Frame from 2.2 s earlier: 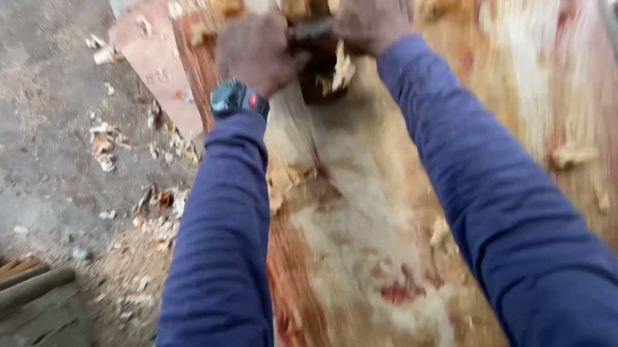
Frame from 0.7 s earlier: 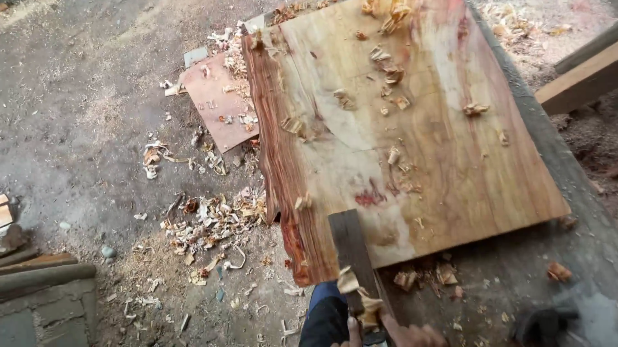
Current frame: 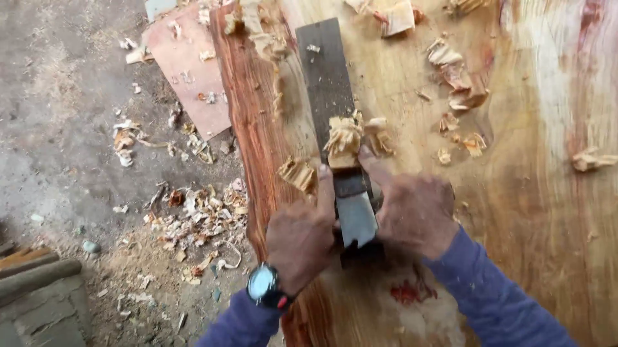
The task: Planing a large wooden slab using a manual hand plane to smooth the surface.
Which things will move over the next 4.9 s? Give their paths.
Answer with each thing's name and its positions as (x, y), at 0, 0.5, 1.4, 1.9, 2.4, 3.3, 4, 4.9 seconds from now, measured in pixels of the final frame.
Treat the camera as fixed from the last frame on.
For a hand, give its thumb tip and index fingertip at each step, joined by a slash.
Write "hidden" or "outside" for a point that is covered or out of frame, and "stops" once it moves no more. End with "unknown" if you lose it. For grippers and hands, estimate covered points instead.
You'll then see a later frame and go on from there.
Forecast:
dark wooden hand plane: (341, 145) outside outside (322, 65) (301, 14) (373, 252) (348, 38) (369, 132)
left hand: (337, 218)/(319, 161) (299, 10)/outside outside (314, 136)/(299, 102) (298, 70)/(281, 24) (363, 312)/(348, 265) (342, 89)/(323, 41) (368, 211)/(346, 163)

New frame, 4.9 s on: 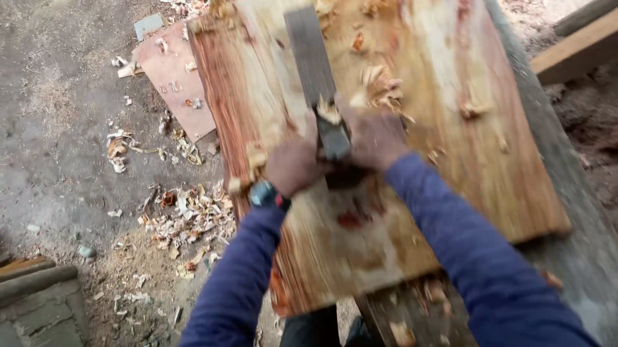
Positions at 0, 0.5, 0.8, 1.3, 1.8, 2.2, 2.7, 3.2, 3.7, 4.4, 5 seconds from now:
dark wooden hand plane: (323, 98) (377, 254) (306, 6) (316, 91) (373, 287) (302, 13) (299, 15) (318, 82) (369, 303) outside (341, 205)
left hand: (328, 163)/(308, 126) (362, 298)/(358, 261) (305, 59)/(294, 16) (315, 137)/(301, 96) (357, 331)/(352, 302) (298, 59)/(285, 27) (293, 52)/(283, 24) (321, 133)/(310, 123) outside/(346, 320) (292, 40)/(282, 14) (337, 252)/(330, 222)
right hand: (343, 133)/(341, 97) (397, 279)/(394, 244) (328, 28)/(325, 12) (333, 121)/(331, 76) (398, 311)/(393, 271) (295, 51)/(313, 11) (295, 40)/(315, 13) (334, 113)/(332, 73) (391, 342)/(389, 302) (304, 21)/outside (367, 239)/(360, 199)

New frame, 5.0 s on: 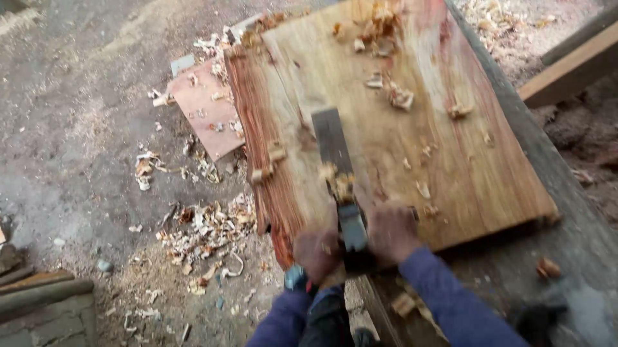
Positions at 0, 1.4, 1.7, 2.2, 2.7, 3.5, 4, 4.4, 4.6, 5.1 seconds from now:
dark wooden hand plane: (343, 191) (299, 39) (315, 92) (351, 246) (344, 240) (304, 81) (288, 29) (298, 68) (307, 107) (365, 296)
left hand: (339, 234)/(333, 206) (300, 73)/(292, 45) (319, 124)/(309, 87) (350, 282)/(337, 230) (358, 311)/(331, 259) (307, 124)/(292, 120) (284, 61)/(277, 40) (307, 113)/(289, 89) (316, 157)/(301, 157) (353, 336)/(344, 300)
right hand: (366, 221)/(359, 185) (299, 62)/(310, 32) (323, 121)/(321, 84) (376, 271)/(369, 236) (361, 271)/(362, 236) (311, 113)/(319, 85) (284, 51)/(306, 31) (305, 99)/(307, 61) (322, 137)/(324, 106) (382, 328)/(385, 293)

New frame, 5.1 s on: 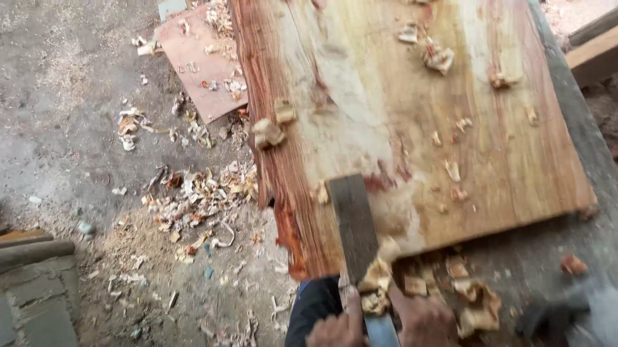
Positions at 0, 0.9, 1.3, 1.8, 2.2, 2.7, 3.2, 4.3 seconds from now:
dark wooden hand plane: (367, 272) (306, 31) (386, 255) (347, 43) (342, 45) (397, 302) (353, 32) (374, 215)
left hand: (352, 312)/(345, 275) (308, 85)/(295, 28) (370, 304)/(368, 264) (339, 94)/(328, 62) (339, 92)/(323, 48) outside/(378, 305) (348, 66)/(331, 29) (371, 282)/(359, 240)
right hand: (385, 304)/(389, 270) (312, 75)/(312, 22) (412, 298)/(411, 250) (362, 69)/(360, 44) (353, 77)/(357, 45) (418, 339)/(420, 287) unknown

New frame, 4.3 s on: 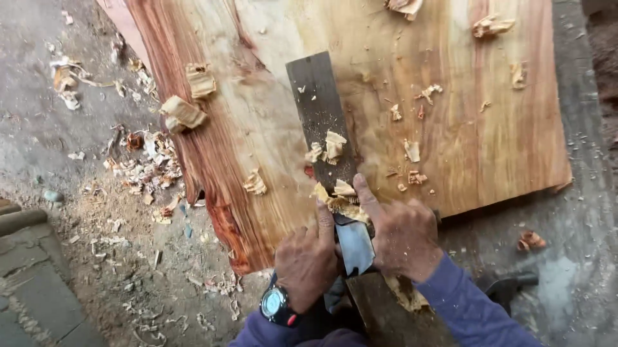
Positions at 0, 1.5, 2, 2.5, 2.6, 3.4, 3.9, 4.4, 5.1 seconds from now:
dark wooden hand plane: (334, 172) (331, 171) outside (347, 260) (349, 271) (290, 15) (362, 271) outside (373, 272)
left hand: (330, 240)/(318, 198) (310, 220)/(306, 192) (277, 19)/outside (334, 303)/(326, 267) (337, 314)/(328, 277) (286, 89)/(269, 42) (348, 316)/(340, 272) outside (362, 320)/(351, 279)
right hand: (367, 219)/(360, 169) (369, 205)/(357, 161) unknown

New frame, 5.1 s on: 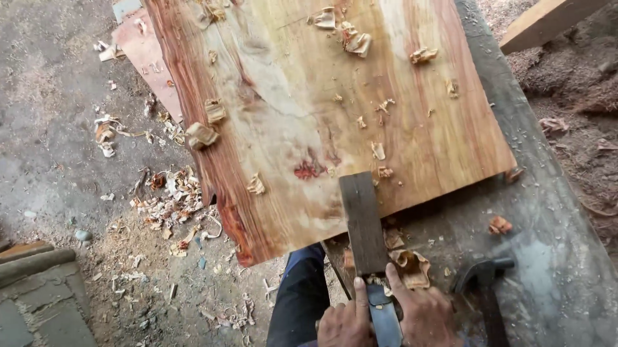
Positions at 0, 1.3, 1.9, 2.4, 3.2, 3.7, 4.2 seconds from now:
dark wooden hand plane: (371, 268) (343, 262) (250, 19) (315, 199) outside (247, 18) (366, 259)
left hand: (366, 316)/(352, 275) (328, 293)/(319, 265) (265, 70)/(245, 50) (314, 252)/(302, 215) (242, 20)/(231, 2) (257, 68)/(236, 33) (355, 302)/(346, 267)
right hand: (392, 296)/(391, 257) (369, 281)/(353, 240) (261, 59)/(264, 9) (343, 232)/(334, 198) (246, 7)/outside (258, 60)/(262, 20) (385, 293)/(383, 266)

